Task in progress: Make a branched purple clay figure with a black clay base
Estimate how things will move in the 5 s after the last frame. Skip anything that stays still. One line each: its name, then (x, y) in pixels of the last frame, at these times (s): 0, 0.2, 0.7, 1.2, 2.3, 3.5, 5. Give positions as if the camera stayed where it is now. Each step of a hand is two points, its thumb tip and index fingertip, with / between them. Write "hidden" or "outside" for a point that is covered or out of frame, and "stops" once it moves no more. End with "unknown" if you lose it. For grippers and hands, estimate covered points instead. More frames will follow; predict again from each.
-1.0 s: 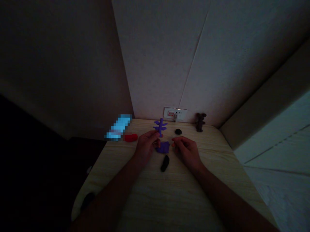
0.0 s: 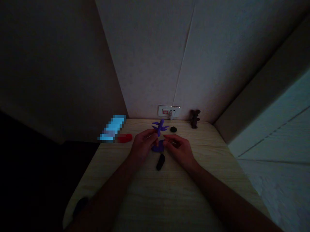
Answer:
branched purple clay figure: (160, 127) (171, 131) (183, 123) (193, 120) (191, 120) (187, 121) (178, 125)
round black clay base: (173, 130) (173, 130) (173, 130) (173, 130) (174, 126) (161, 122) (157, 127)
left hand: (159, 133)/(159, 132) (166, 136)/(162, 132) (164, 130)/(161, 132) (176, 128)/(175, 125) (177, 128)/(176, 121) (168, 124)/(165, 120) (160, 128)/(163, 123)
right hand: (163, 142)/(163, 137) (163, 142)/(163, 138) (176, 129)/(176, 130) (185, 124)/(186, 126) (183, 126)/(186, 128) (180, 127)/(182, 129) (172, 132)/(176, 132)

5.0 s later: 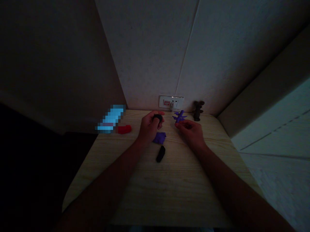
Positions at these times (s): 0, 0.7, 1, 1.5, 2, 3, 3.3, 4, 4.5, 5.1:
branched purple clay figure: (180, 117) (178, 117) (179, 117) (180, 117) (182, 113) (169, 106) (165, 106) (159, 104) (158, 103) (161, 105)
round black clay base: (157, 119) (158, 120) (157, 119) (160, 120) (166, 119) (164, 121) (162, 120) (160, 118) (161, 118) (164, 120)
left hand: (160, 119)/(163, 115) (161, 120)/(164, 116) (159, 120)/(163, 116) (162, 121)/(159, 121) (169, 121)/(165, 117) (159, 119)/(166, 118) (159, 120)/(164, 118) (157, 115)/(161, 113) (159, 115)/(162, 113) (161, 118)/(165, 117)
right hand: (173, 124)/(177, 125) (173, 124)/(177, 125) (173, 123)/(177, 125) (174, 123)/(177, 125) (176, 121)/(179, 123) (168, 115)/(168, 117) (170, 114)/(169, 118) (166, 125)/(159, 118) (165, 124)/(160, 119) (163, 125)/(162, 121)

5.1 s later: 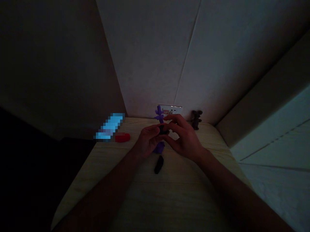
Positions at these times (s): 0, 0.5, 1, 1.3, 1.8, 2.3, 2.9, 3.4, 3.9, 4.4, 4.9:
branched purple clay figure: (160, 115) (158, 115) (158, 114) (161, 116) (161, 117) (163, 117) (166, 119) (163, 117) (158, 114) (155, 113) (154, 112)
left hand: (160, 128)/(164, 126) (159, 127)/(163, 124) (158, 123)/(161, 124) (160, 122)/(162, 126) (155, 119)/(159, 126) (159, 121)/(163, 126) (160, 122)/(163, 128) (161, 124)/(163, 129) (162, 126)/(162, 127) (158, 123)/(161, 121) (158, 127)/(160, 120)
right hand: (161, 135)/(161, 131) (162, 135)/(162, 130) (162, 135)/(160, 130) (161, 136)/(161, 134) (161, 137)/(161, 131) (161, 139)/(162, 133) (162, 139)/(164, 136) (162, 136)/(163, 132) (162, 132)/(160, 127) (166, 130)/(162, 127) (164, 132)/(161, 128)

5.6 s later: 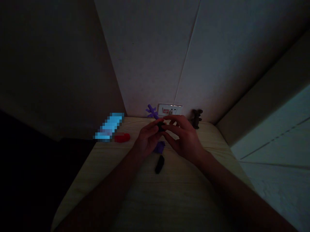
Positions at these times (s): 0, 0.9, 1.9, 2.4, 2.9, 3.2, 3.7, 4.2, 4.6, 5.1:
branched purple clay figure: (153, 112) (153, 113) (153, 112) (157, 113) (163, 117) (167, 116) (159, 114) (157, 113) (159, 115) (151, 113)
round black clay base: (161, 127) (160, 127) (160, 127) (159, 130) (163, 133) (164, 135) (161, 129) (162, 129) (164, 130) (158, 125)
left hand: (159, 127)/(160, 120) (159, 127)/(159, 120) (158, 126)/(159, 121) (156, 128)/(159, 123) (158, 131)/(162, 127) (160, 133)/(165, 128) (158, 127)/(161, 124) (161, 129)/(163, 123) (164, 131)/(165, 124) (157, 124)/(158, 121)
right hand: (164, 132)/(159, 129) (164, 131)/(160, 128) (164, 132)/(160, 131) (170, 118)/(169, 125) (166, 122)/(164, 126) (167, 124)/(167, 127) (166, 124)/(163, 126) (162, 130)/(160, 131) (163, 129)/(159, 131) (161, 135)/(156, 125)

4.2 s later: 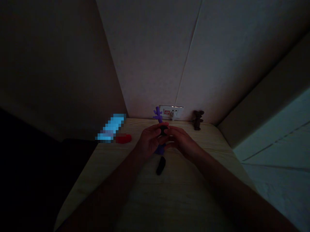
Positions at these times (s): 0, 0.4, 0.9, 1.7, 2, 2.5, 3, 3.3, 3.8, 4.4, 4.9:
right hand: (163, 131)/(161, 133) (164, 130)/(160, 132) (162, 136)/(157, 127) (162, 137)/(156, 128) (162, 138)/(156, 131) (163, 137)/(157, 130) (164, 136)/(160, 127) (163, 137)/(161, 127) (163, 136)/(161, 131) (165, 134)/(161, 134) (162, 134)/(161, 129)

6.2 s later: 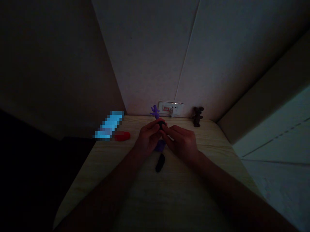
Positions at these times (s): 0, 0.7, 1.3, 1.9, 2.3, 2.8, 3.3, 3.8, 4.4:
branched purple clay figure: (155, 112) (158, 113) (157, 112) (167, 116) (176, 111) (172, 115) stops
round black clay base: (161, 125) (163, 127) (159, 126) (164, 134) (164, 132) (163, 128) (165, 127) stops
left hand: (161, 125)/(160, 121) (161, 126)/(162, 121) (156, 123)/(158, 120) (161, 131)/(164, 127) (160, 128)/(163, 125) (160, 124)/(163, 122) (166, 130)/(166, 123) (166, 130)/(165, 122) (170, 133)/(167, 124)
right hand: (161, 132)/(160, 128) (161, 133)/(161, 131) (172, 117)/(172, 127) (167, 123)/(170, 127) (171, 118)/(173, 122) (164, 125)/(166, 125) (165, 125)/(167, 125) (165, 126)/(168, 125) (167, 123)/(169, 124)

